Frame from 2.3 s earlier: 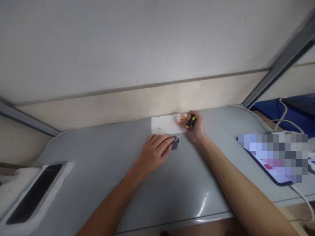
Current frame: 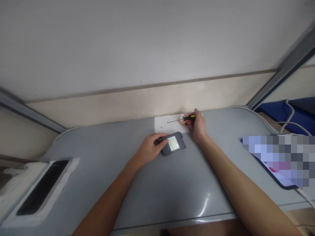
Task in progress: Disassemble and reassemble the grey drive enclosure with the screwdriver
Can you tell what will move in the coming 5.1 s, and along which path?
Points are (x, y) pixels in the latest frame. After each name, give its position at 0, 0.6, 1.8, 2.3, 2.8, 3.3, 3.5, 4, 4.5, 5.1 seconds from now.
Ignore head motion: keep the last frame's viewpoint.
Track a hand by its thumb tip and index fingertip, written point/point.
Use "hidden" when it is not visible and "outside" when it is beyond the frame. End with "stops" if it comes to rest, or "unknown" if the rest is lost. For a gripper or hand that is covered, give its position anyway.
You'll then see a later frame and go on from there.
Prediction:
black and yellow screwdriver: (186, 119) (188, 120) (181, 125) (181, 125) (183, 124) (177, 121) (178, 123) (186, 122) (188, 124) (188, 124)
grey drive enclosure top shell: (173, 144) (173, 148) (171, 141) (171, 141) (171, 141) (172, 140) (168, 142) stops
left hand: (168, 140)/(169, 136) (168, 157)/(171, 142) (157, 130)/(163, 132) (161, 134)/(163, 134) (161, 135)/(163, 135) (165, 144)/(169, 138) (160, 143)/(165, 139) (165, 145)/(169, 143) (166, 145)/(170, 144) (166, 145)/(174, 137)
right hand: (195, 107)/(189, 115) (195, 107)/(191, 116) (185, 111)/(182, 121) (185, 111)/(183, 121) (188, 110)/(185, 120) (182, 112)/(178, 120) (181, 113)/(179, 121) (191, 112)/(190, 119) (190, 116)/(190, 120) (190, 116)/(191, 120)

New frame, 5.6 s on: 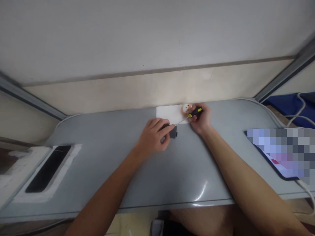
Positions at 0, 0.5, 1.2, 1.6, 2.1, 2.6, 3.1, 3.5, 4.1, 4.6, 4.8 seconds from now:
black and yellow screwdriver: (192, 114) (196, 112) (207, 131) (209, 150) (196, 151) (209, 145) (210, 141) (211, 139) (218, 141) (232, 134) (207, 127)
grey drive enclosure top shell: (168, 132) (171, 131) (177, 135) (177, 134) (177, 134) (178, 136) (178, 135) (176, 134) (176, 134) (169, 140) (165, 139)
left hand: (167, 133)/(175, 128) (166, 132)/(174, 125) (172, 130)/(174, 128) (171, 129)/(172, 127) (171, 129)/(172, 128) (180, 144)/(181, 140) (182, 139)/(181, 141) (166, 123)/(166, 124) (163, 120)/(165, 122) (167, 133)/(169, 125) (164, 130)/(170, 125)
right hand: (194, 106)/(196, 110) (201, 104)/(202, 109) (215, 118)/(208, 128) (212, 139)/(208, 150) (196, 145)/(191, 150) (219, 134)/(209, 142) (222, 132)/(209, 139) (225, 131)/(210, 136) (233, 132)/(216, 138) (256, 123)/(232, 130) (208, 113)/(207, 127)

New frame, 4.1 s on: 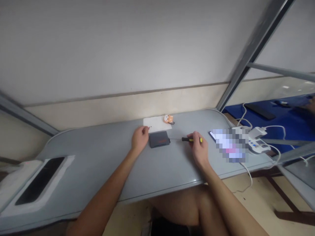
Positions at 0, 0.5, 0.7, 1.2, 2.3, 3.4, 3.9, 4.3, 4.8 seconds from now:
black and yellow screwdriver: (188, 140) (192, 132) (176, 129) (175, 136) (170, 144) (175, 139) (179, 135) (185, 134) (190, 135)
grey drive enclosure top shell: (159, 139) (155, 145) (151, 144) (152, 145) (153, 145) (159, 151) (158, 150) stops
left hand: (149, 129)/(151, 130) (152, 139)/(154, 132) (150, 137)/(155, 133) (152, 137)/(155, 134) (153, 136)/(157, 135) (161, 140)/(163, 137) (156, 137)/(157, 138) (153, 127)/(153, 127) (151, 138)/(152, 132)
right hand: (195, 132)/(187, 138) (201, 123)/(192, 130) (174, 119)/(177, 130) (177, 129)/(175, 137) (169, 133)/(170, 142) (179, 131)/(176, 137) (185, 128)/(180, 135) (191, 127)/(185, 132) (197, 128)/(191, 133)

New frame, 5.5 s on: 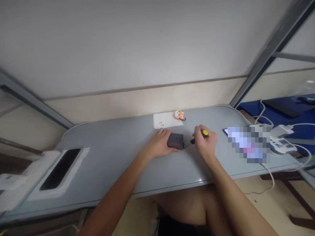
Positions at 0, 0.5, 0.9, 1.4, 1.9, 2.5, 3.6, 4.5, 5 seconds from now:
black and yellow screwdriver: (195, 140) (199, 136) (199, 133) (179, 142) (198, 135) (200, 133) (199, 135) (185, 138) (189, 135)
grey drive enclosure top shell: (175, 141) (173, 141) (176, 140) (177, 139) (189, 134) (190, 132) (192, 132) stops
green circuit board: hidden hidden hidden (169, 142) (173, 140) (173, 140) (168, 129) (182, 156) (182, 156)
left hand: (178, 153)/(175, 135) (172, 151)/(174, 135) (176, 150)/(175, 132) (174, 151)/(176, 132) (174, 151)/(174, 133) (170, 143)/(173, 131) (174, 135)/(167, 121) (170, 139)/(171, 145) (171, 141)/(171, 140)
right hand: (197, 128)/(196, 138) (204, 126)/(200, 135) (206, 126)/(199, 134) (178, 135)/(181, 146) (201, 126)/(198, 136) (205, 125)/(199, 133) (200, 126)/(196, 134) (184, 129)/(183, 138) (193, 125)/(188, 133)

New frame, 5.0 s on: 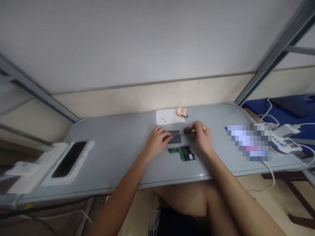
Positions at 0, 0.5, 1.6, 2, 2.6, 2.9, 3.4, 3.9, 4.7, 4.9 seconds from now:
black and yellow screwdriver: (191, 131) (204, 127) (188, 134) (193, 129) (200, 127) (203, 126) (197, 128) (187, 128) stops
grey drive enclosure top shell: (192, 132) (192, 132) (192, 132) (192, 132) (192, 132) (192, 132) (192, 132) (185, 128) stops
grey enclosure base plate: (173, 137) (169, 134) (169, 133) (170, 133) (168, 133) stops
green circuit board: (183, 153) (183, 153) (183, 153) (183, 153) (183, 153) (183, 153) (180, 148) (177, 145) stops
left hand: (172, 137)/(173, 136) (166, 131)/(166, 134) (168, 116)/(169, 118) (175, 133)/(175, 131) (174, 118)/(173, 119) (177, 121)/(178, 122) (185, 154)/(187, 151) (167, 135)/(173, 137) (157, 128)/(161, 128) (157, 128)/(161, 128)
right hand: (195, 121)/(190, 129) (212, 118)/(205, 124) (189, 126)/(186, 134) (198, 121)/(193, 129) (208, 118)/(201, 125) (212, 118)/(205, 125) (205, 119)/(198, 127) (196, 122)/(188, 127) (194, 123)/(190, 128) (191, 125)/(188, 127)

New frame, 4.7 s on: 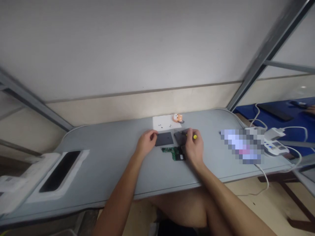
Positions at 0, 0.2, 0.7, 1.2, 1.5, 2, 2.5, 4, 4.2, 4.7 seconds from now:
black and yellow screwdriver: (186, 135) (185, 135) (187, 135) (187, 133) (186, 120) (182, 122) (183, 127) (188, 146) (189, 148) (185, 150)
left hand: (154, 135)/(158, 135) (155, 135)/(159, 135) (175, 149)/(174, 149) (169, 140)/(169, 144) (151, 128)/(152, 133) (156, 131)/(157, 132) (152, 130)/(154, 131) stops
right hand: (190, 129)/(186, 134) (187, 131)/(184, 133) (192, 130)/(187, 134) (193, 129)/(189, 131) (194, 110)/(188, 118) (181, 114)/(181, 121) (181, 117)/(182, 127) (175, 157)/(170, 147) (179, 163)/(174, 151) (177, 162)/(168, 152)

